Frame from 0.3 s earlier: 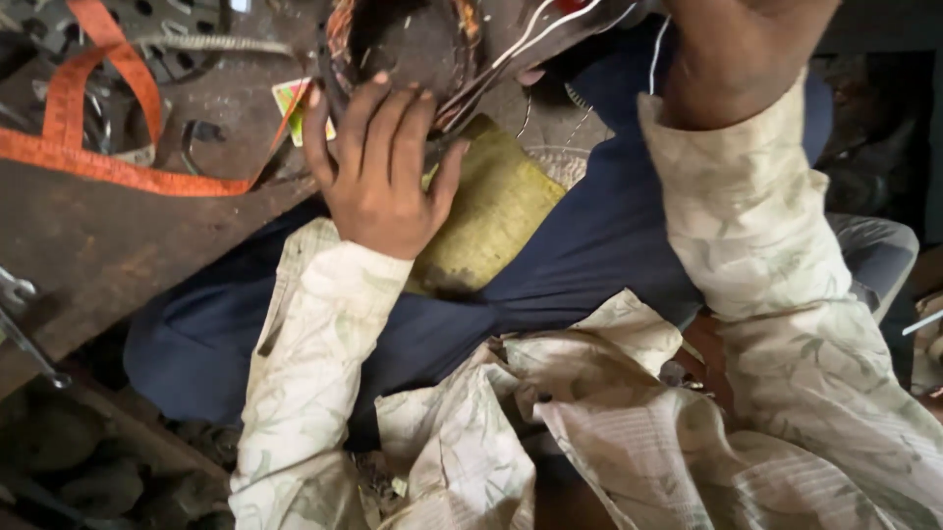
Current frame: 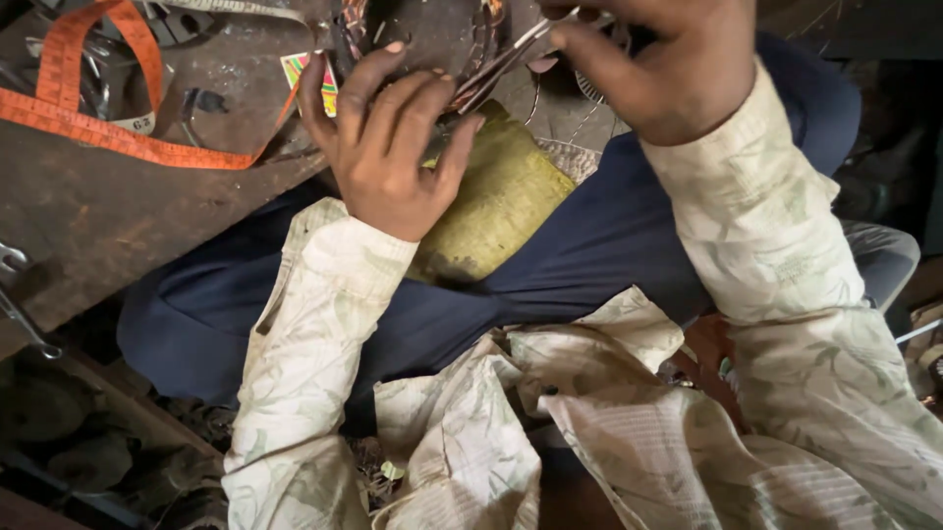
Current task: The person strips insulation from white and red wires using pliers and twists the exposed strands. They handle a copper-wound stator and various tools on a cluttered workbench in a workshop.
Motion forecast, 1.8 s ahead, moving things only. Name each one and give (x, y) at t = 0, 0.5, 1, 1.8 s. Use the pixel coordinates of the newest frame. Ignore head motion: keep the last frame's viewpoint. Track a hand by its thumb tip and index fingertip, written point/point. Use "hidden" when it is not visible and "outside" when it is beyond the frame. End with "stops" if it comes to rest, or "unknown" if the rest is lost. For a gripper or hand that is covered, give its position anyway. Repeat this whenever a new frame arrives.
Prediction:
bundle of white and red lead wires: (508, 59) (492, 68) (489, 72) (477, 68)
right hand: (578, 44)/(568, 13) (540, 58)/(523, 33) (528, 70)/(516, 36) (545, 56)/(508, 27)

